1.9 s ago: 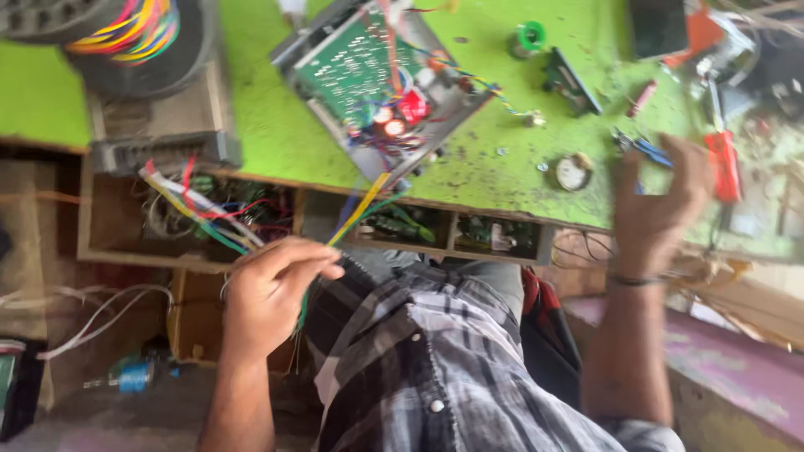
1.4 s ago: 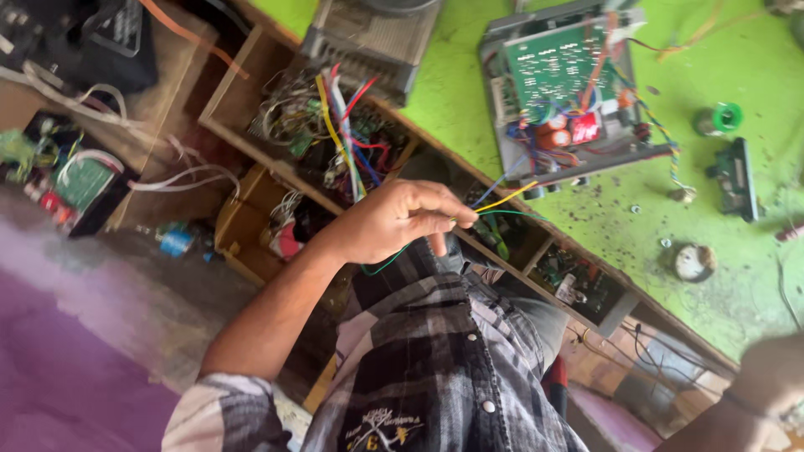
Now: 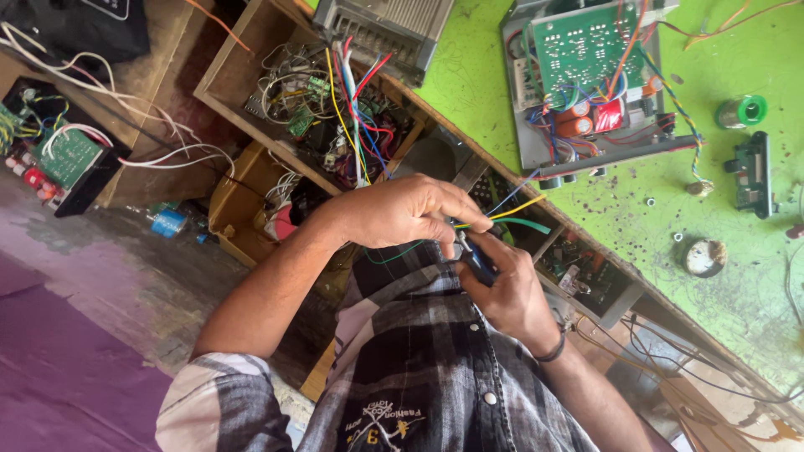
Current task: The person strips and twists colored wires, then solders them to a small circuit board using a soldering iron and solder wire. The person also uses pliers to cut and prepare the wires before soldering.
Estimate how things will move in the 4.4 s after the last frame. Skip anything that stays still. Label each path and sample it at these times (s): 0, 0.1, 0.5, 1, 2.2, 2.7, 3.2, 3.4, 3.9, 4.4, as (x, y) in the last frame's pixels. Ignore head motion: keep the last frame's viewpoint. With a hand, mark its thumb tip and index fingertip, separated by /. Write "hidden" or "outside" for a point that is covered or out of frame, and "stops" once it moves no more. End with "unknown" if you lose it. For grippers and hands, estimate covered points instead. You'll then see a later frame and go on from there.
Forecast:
bunch of yellow, green and blue wires: (490, 218) (492, 216) (481, 216) (522, 255) (516, 224) (508, 251) (500, 257) (500, 258) (500, 261) (498, 251)
blue-handled cutting pliers: (472, 256) (471, 261) (771, 305) (793, 293) (568, 281) (546, 272) (538, 278) (537, 280) (527, 284) (565, 267)
left hand: (450, 238)/(485, 227) (448, 235)/(482, 224) (453, 232)/(479, 222) (538, 247)/(541, 242) (520, 230)/(508, 222) (513, 256)/(510, 246) (502, 264)/(501, 253) (503, 265)/(501, 255) (502, 265)/(498, 256) (492, 249)/(492, 251)
right hand: (455, 268)/(465, 235) (455, 282)/(467, 245) (715, 291)/(784, 292) (509, 271)/(499, 267) (540, 286)/(554, 271) (510, 281)/(545, 242) (505, 288)/(532, 249) (504, 291)/(530, 252) (500, 296)/(519, 266) (523, 282)/(532, 261)

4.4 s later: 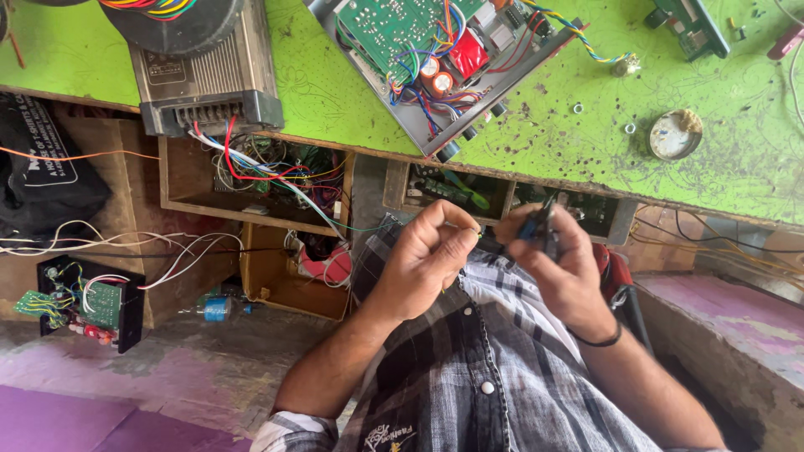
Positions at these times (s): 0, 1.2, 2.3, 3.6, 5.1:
blue-handled cutting pliers: (540, 227) (512, 253) (509, 264) (519, 234) (495, 246)
left hand: (468, 235)/(472, 235) (479, 243)/(480, 237) (479, 253)/(478, 246) (473, 239)/(471, 230) (465, 230)/(463, 227)
right hand: (518, 250)/(518, 224) (490, 258)/(503, 220) (501, 274)/(502, 242) (482, 242)/(494, 224) (479, 254)/(488, 221)

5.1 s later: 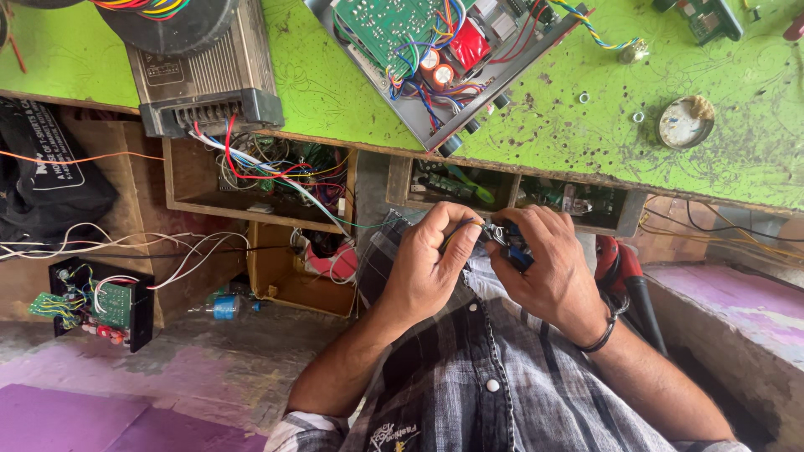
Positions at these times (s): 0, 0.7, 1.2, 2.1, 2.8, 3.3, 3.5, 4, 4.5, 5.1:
bunch of yellow, green and blue wires: (479, 225) (480, 226) (482, 216) (500, 223) (499, 223) (501, 221) stops
blue-handled cutting pliers: (509, 242) (511, 249) (744, 192) (525, 248) stops
left hand: (477, 227)/(475, 224) (477, 229)/(477, 231) (477, 213)/(487, 219) (501, 226)/(502, 214) stops
right hand: (491, 250)/(500, 217) (497, 266)/(497, 239) (706, 181)/(729, 166) (502, 261)/(506, 220) (509, 259)/(510, 232) (514, 254)/(513, 244) (509, 262)/(505, 262) (508, 258)/(507, 224) (507, 259)/(505, 225) (507, 259)/(504, 236)

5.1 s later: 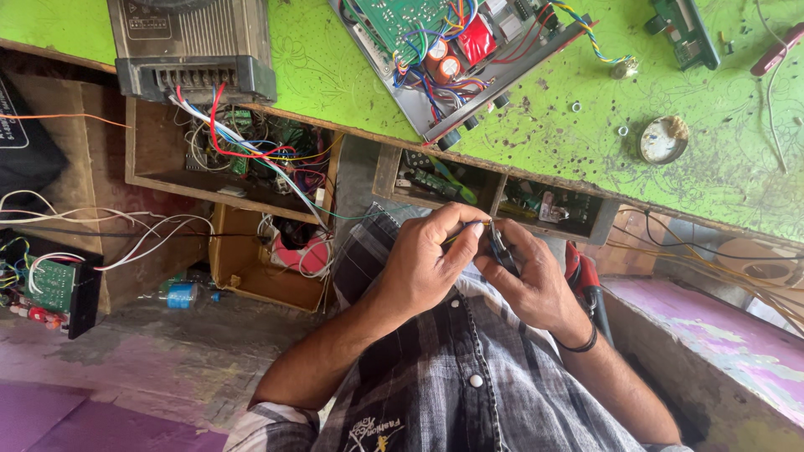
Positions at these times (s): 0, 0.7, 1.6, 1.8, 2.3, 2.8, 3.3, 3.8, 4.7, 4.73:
bunch of yellow, green and blue wires: (477, 222) (466, 214) (492, 230) (490, 234) (473, 222) (496, 212) (479, 207) stops
blue-handled cutting pliers: (500, 249) (694, 196) (755, 144) stops
small round flux tin: (665, 139) (665, 139) (665, 139) (665, 139) (665, 139) (536, 219) (499, 224) (492, 220) (496, 215) (496, 215)
left hand: (479, 227)/(483, 217) (469, 221)/(474, 213) (492, 234)/(489, 228) (490, 242)/(486, 236) (472, 226)/(469, 222) (493, 218)/(489, 210) (476, 216)/(467, 219) stops
right hand: (479, 263)/(477, 241) (659, 191)/(700, 170) (504, 243)/(498, 219) (502, 242)/(498, 233) (625, 168)/(696, 143) (512, 247)/(561, 190) (481, 249)/(521, 201) (484, 245)/(508, 205) (497, 236)/(515, 208) (498, 236)/(516, 208)

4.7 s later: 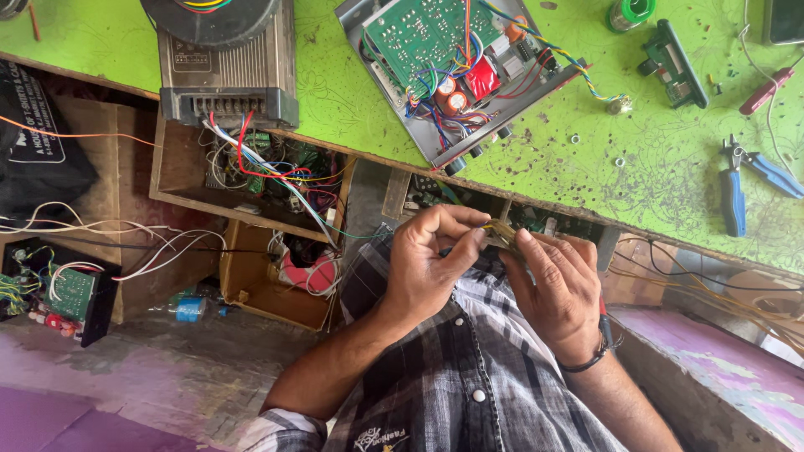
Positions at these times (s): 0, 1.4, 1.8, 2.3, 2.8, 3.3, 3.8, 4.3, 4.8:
bunch of yellow, green and blue wires: (481, 229) (492, 233) (493, 247) (489, 249) (500, 248) (497, 251) (469, 238) (430, 252) (413, 256)
small round flux tin: (501, 235) (539, 225) (579, 220) (668, 175) (697, 162) stops
small circuit board with black faceplate: (675, 65) (675, 65) (675, 65) (675, 65) (675, 65) (675, 65) (693, 52) (544, 233) (480, 270)
left hand: (480, 235)/(471, 243) (484, 241)/(479, 244) (490, 254)/(482, 253) (485, 256)/(480, 254) (501, 256)/(494, 252) (496, 260)/(492, 251) (470, 244)/(471, 234) (421, 248)/(424, 243) (403, 255)/(408, 249)
right hand: (503, 257)/(521, 230) (529, 247)/(569, 206) (573, 226)/(605, 203) (634, 196)/(697, 153) (509, 265)/(514, 248) (563, 230)/(570, 226) (695, 76)/(737, 34) (568, 248)/(610, 201) (497, 286)/(515, 246)

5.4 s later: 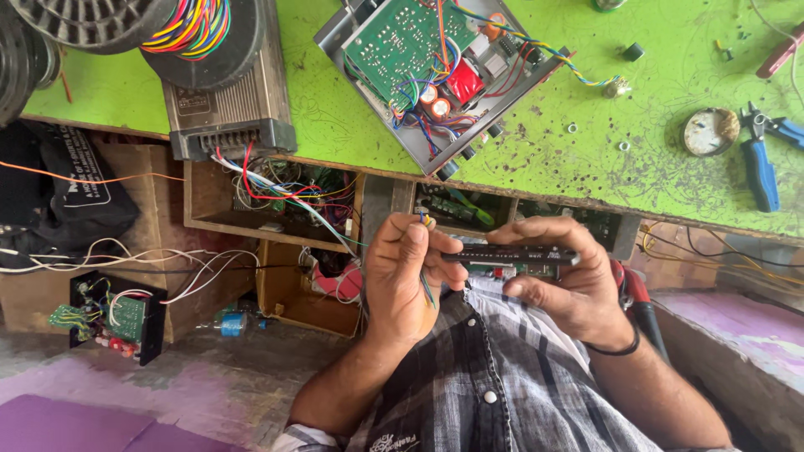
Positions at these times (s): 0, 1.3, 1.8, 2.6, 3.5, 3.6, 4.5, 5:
bunch of yellow, green and blue wires: (425, 223) (537, 219) (539, 199) (549, 160) (564, 175) (570, 175) (546, 180) (561, 174)
small circuit board with black faceplate: (509, 259) (593, 165) (596, 154) stops
left hand: (410, 228)/(427, 228) (528, 227)/(528, 221) (538, 206)/(533, 206) (546, 168)/(538, 158) (563, 182)/(549, 178) (567, 184)/(554, 180) (544, 190)/(535, 178) (559, 182)/(544, 178)
right hand: (512, 290)/(522, 231) (605, 200)/(632, 172) (615, 202)/(654, 175) outside (671, 208)/(707, 184) (658, 210)/(692, 189) outside outside

